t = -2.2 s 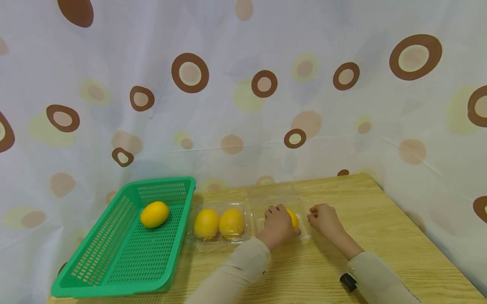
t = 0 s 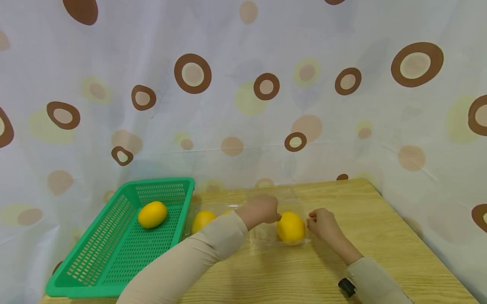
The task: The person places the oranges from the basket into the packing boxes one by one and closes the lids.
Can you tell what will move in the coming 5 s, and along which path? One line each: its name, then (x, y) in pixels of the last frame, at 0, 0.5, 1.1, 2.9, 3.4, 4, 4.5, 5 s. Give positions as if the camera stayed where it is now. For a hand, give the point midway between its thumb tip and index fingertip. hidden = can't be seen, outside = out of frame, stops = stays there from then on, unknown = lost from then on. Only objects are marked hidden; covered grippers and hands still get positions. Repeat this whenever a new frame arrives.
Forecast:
orange: (152, 215) (152, 215) (152, 215) hidden hidden (157, 205) (173, 183) (204, 179)
left hand: (279, 216) (245, 188) (209, 182) unknown

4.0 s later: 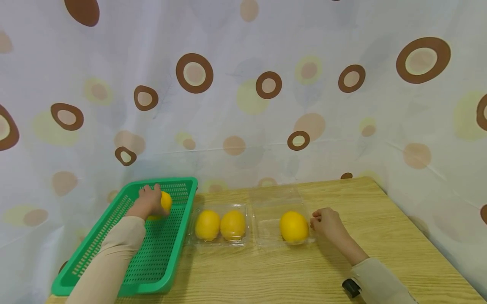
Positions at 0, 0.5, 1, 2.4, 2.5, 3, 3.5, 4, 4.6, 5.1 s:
orange: (160, 204) (176, 183) (206, 179) (273, 217) (274, 218) (275, 220) (273, 225) (273, 226) (270, 222) (270, 222)
left hand: (173, 199) (186, 182) (215, 179) (279, 215) (279, 215) (282, 214) (283, 217) (280, 220) (274, 205) (263, 201)
right hand: (315, 216) (315, 215) (315, 216) (315, 216) (315, 216) (316, 216) (316, 216) (316, 215) (316, 215) (314, 198)

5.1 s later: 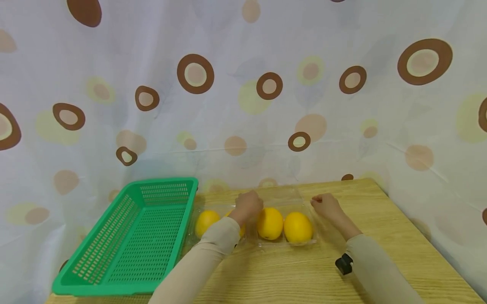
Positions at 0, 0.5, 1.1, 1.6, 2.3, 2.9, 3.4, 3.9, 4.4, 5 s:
clear plastic clamshell box: (283, 217) (282, 217) (282, 214) (283, 207) (283, 209) (284, 216) (285, 221) stops
left hand: (264, 202) (263, 201) (259, 194) (257, 185) (258, 175) (266, 195) (267, 208) (266, 217) (267, 223) (264, 244)
right hand: (315, 199) (308, 196) (308, 193) (311, 184) (315, 178) (317, 191) (315, 205) (317, 214) (317, 222) (317, 224)

